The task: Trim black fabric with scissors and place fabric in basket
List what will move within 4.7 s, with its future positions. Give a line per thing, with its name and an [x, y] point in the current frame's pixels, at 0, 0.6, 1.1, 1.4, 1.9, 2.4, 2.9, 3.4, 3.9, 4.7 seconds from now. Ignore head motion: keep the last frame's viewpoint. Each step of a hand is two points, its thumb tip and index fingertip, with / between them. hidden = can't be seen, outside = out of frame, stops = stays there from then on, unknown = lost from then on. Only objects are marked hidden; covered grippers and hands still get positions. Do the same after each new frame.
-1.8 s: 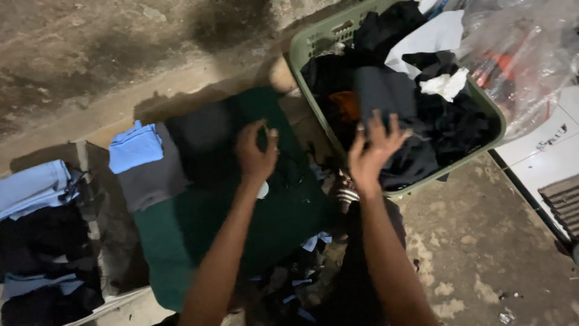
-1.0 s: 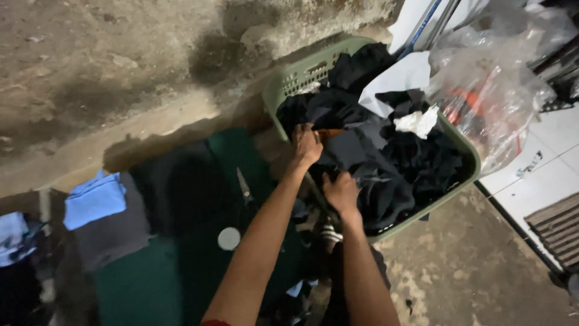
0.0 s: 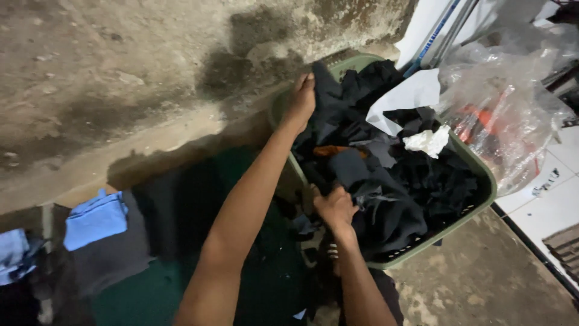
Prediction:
long black fabric piece: [326, 95] [343, 128] [302, 297] [288, 314] [297, 303] outside [289, 314] outside outside outside
left hand: [310, 74]/[313, 74] [295, 89]/[316, 77] outside [257, 301]/[271, 286] [301, 283]/[297, 259] outside outside outside outside outside
right hand: [313, 188]/[331, 191] [347, 180]/[360, 171] [357, 183]/[349, 181] [332, 219]/[330, 206] [340, 289]/[310, 288] [314, 198]/[297, 198] [330, 231]/[330, 215] outside [235, 308]/[227, 300] outside

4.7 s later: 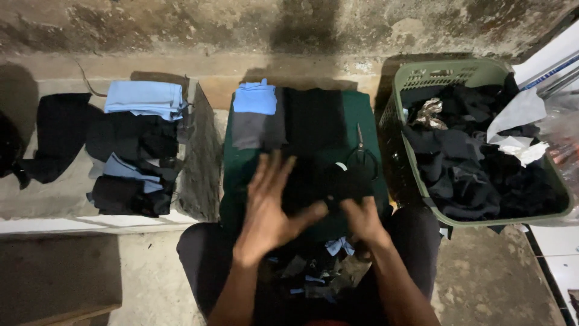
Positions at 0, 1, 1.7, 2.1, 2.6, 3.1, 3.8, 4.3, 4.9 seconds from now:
long black fabric piece: [312, 190] [300, 237] [309, 252] [313, 222] [314, 212] [306, 200] [292, 204] [313, 197] [293, 191]
left hand: [323, 213]/[295, 159] [308, 252]/[306, 278] [307, 238]/[302, 221] [306, 206]/[313, 203] [309, 198]/[315, 192] [274, 205]/[279, 200] [258, 187]/[253, 208] [281, 189]/[286, 184] [254, 168]/[253, 163]
right hand: [335, 197]/[331, 183] [334, 261]/[348, 215] [341, 227]/[346, 200] [335, 195]/[338, 167] [331, 191]/[334, 162] [336, 169]/[338, 152] [354, 172]/[351, 153] [374, 155]/[374, 142] [348, 169]/[345, 155]

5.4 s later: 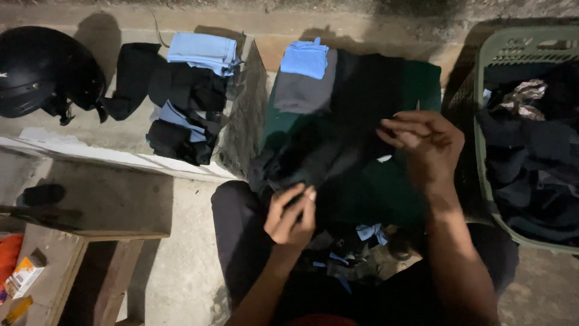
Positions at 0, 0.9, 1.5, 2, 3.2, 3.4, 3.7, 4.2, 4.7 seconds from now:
long black fabric piece: [317, 158] [331, 156] [345, 117] [291, 131] [297, 137] [296, 139] [296, 142] stops
left hand: [314, 190]/[312, 193] [270, 176]/[274, 153] [238, 94]/[241, 88] [227, 125]/[212, 123] [315, 147]/[305, 138] [309, 152]/[302, 137] [312, 169]/[306, 148] [315, 177]/[312, 151] [311, 184]/[311, 158]
right hand: [401, 129]/[398, 115] [436, 113]/[451, 106] [531, 97]/[542, 102] [400, 142]/[412, 131] [365, 181]/[376, 168] [370, 179]/[382, 167] [378, 177]/[388, 164] [380, 178]/[388, 166] [382, 175]/[391, 165]

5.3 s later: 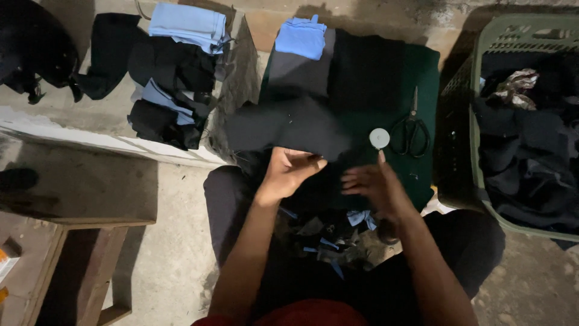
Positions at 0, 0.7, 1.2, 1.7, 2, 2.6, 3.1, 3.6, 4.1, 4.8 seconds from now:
long black fabric piece: [289, 129] [312, 142] [343, 145] [328, 152] [323, 154] [336, 185] [321, 182] [311, 180] [306, 179] [302, 168]
left hand: [319, 168]/[321, 145] [326, 187]/[327, 179] [291, 171]/[284, 131] [292, 183]/[279, 142] [282, 184]/[285, 164] [315, 178]/[320, 120] [307, 164]/[301, 165] [291, 140]/[288, 151] [286, 150]/[280, 131] [268, 129]/[251, 114]
right hand: [383, 156]/[348, 170] [387, 125]/[385, 137] [434, 83]/[416, 72] [400, 101]/[391, 100] [380, 120]/[373, 118] [335, 166]/[324, 151] [348, 181]/[338, 148] [352, 166]/[342, 162] [353, 159]/[345, 163] [351, 148]/[343, 155]

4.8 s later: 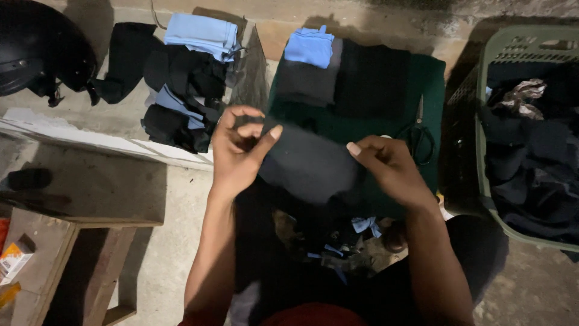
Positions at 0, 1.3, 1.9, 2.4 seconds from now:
long black fabric piece: [308, 168] [307, 166] [315, 154] [331, 158]
left hand: [275, 130]/[259, 115] [275, 119]/[275, 111] [318, 129]/[306, 90] [328, 134]/[320, 97]
right hand: [355, 149]/[347, 156] [344, 162]/[344, 170] [333, 158]/[341, 142] [358, 142]/[352, 150]

